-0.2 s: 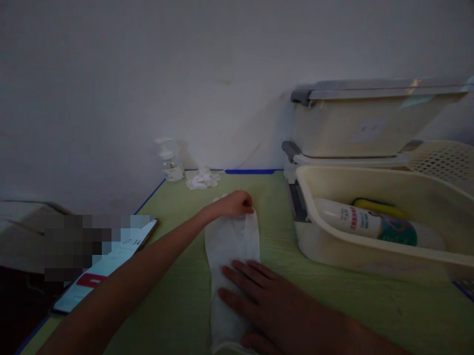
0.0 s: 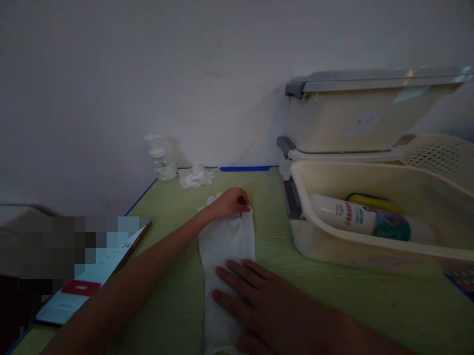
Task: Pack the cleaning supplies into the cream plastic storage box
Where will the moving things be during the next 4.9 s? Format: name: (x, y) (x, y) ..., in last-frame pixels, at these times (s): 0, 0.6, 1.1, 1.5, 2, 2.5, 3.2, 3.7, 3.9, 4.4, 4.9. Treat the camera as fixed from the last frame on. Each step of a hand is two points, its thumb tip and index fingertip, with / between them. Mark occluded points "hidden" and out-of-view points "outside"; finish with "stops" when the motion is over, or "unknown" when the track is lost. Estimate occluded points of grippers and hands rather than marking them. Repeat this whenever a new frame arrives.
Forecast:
left hand: (248, 209)/(246, 209) (248, 205)/(245, 205) (248, 204)/(248, 207) (246, 206)/(247, 210) (244, 205)/(247, 208) (244, 201)/(247, 206) (250, 229)/(252, 216) (254, 243)/(254, 216) (249, 236)/(251, 212) (231, 241)/(232, 214) unknown
right hand: (234, 347)/(212, 295) (234, 341)/(213, 292) (235, 344)/(214, 293) (235, 343)/(215, 293) (236, 343)/(214, 293) (235, 340)/(214, 293) (235, 342)/(215, 293) (234, 345)/(214, 294) (237, 345)/(213, 294) (234, 354)/(230, 331) (230, 344)/(236, 354)

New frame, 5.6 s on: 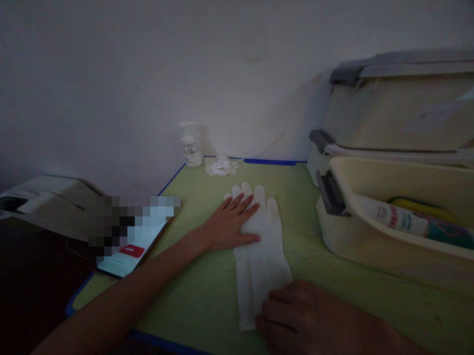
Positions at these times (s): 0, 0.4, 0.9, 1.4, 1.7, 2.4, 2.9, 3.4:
white disposable glove: (221, 167) (221, 167) (221, 167) (221, 167) (226, 165) (222, 165) (227, 131) (253, 194)
right hand: (268, 332)/(273, 338) (270, 348)/(243, 277) unknown

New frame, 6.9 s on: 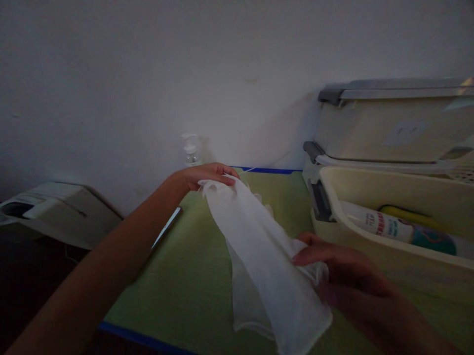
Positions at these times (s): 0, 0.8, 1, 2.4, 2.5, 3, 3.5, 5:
white disposable glove: (265, 256) (253, 254) (252, 257) (253, 249) (253, 249) (253, 246) (253, 246) (254, 256)
left hand: (236, 186)/(237, 185) (249, 206)/(252, 198) (247, 202)/(256, 192) (244, 296)/(249, 305) (245, 291)/(249, 299) (249, 284)/(250, 289) (246, 278)/(244, 282) (251, 311)/(242, 334)
right hand: (307, 291)/(285, 268) (281, 315)/(267, 281) (277, 297)/(268, 281) (296, 305)/(294, 312) (296, 302)/(296, 308) (306, 291)/(286, 302) (305, 291)/(293, 306) (304, 316)/(292, 337)

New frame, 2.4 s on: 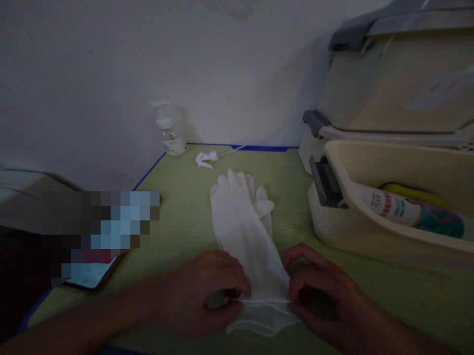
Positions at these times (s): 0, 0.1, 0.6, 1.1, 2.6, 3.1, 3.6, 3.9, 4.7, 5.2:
white disposable glove: (247, 247) (247, 247) (247, 247) (247, 247) (247, 247) (247, 251) (249, 253) (251, 255) (245, 225) (280, 201)
white disposable glove: (245, 240) (245, 240) (245, 238) (245, 238) (246, 249) (245, 248) (248, 249) (249, 252) (242, 229) (280, 209)
left hand: (236, 295)/(241, 306) (237, 290)/(242, 300) (241, 286)/(242, 288) (237, 278)/(235, 280) (244, 318)/(234, 339) (234, 333)/(216, 344) outside outside (254, 272)/(263, 283) (244, 226)/(242, 224)
right hand: (293, 296)/(293, 307) (294, 295)/(295, 305) (308, 288)/(286, 303) (310, 294)/(292, 302) (306, 319)/(291, 335) (303, 331)/(276, 330) (312, 324)/(298, 325) (299, 332)/(292, 348) (287, 282)/(284, 280) unknown

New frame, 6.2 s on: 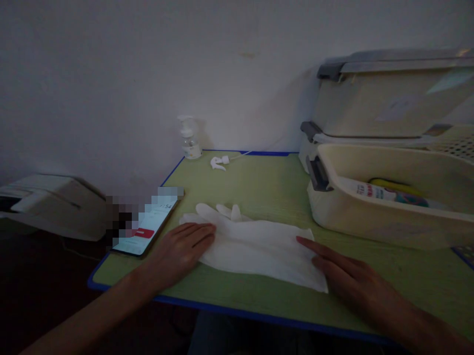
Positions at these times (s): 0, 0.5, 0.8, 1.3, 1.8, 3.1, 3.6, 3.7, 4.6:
white disposable glove: (250, 245) (266, 255) (266, 255) (256, 263) (254, 259) (254, 255) stops
white disposable glove: (252, 248) (268, 258) (269, 256) (257, 262) (256, 256) (255, 254) stops
left hand: (199, 242)/(214, 241) (241, 291)/(235, 260) (244, 216)/(241, 217) (250, 213)/(243, 216) (242, 208)/(238, 208) (237, 209)/(241, 208) (239, 205)/(243, 213) stops
right hand: (324, 264)/(295, 247) (358, 273)/(328, 254) (344, 252)/(312, 253) (288, 248)/(290, 255) (291, 244)/(292, 254) (288, 241)/(291, 253) (283, 238)/(276, 233) (285, 238)/(273, 231) (276, 254)/(261, 228)

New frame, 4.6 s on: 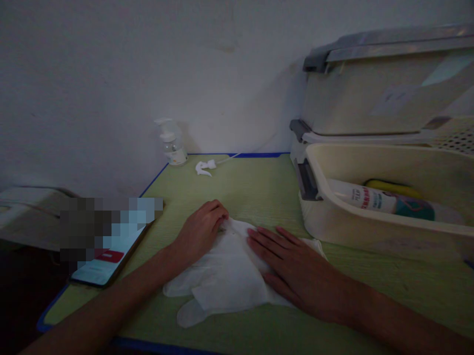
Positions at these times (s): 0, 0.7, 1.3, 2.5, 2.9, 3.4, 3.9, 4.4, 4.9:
left hand: (222, 216)/(229, 223) (194, 230)/(192, 230) (187, 233)/(182, 228) (170, 244)/(159, 252) (168, 253)/(164, 245) (169, 257)/(164, 257) (172, 247)/(162, 252) (164, 255)/(158, 263) (171, 266)/(161, 273)
right hand: (263, 273)/(247, 242) (262, 279)/(246, 243) (262, 279)/(246, 243) (263, 287)/(243, 250) stops

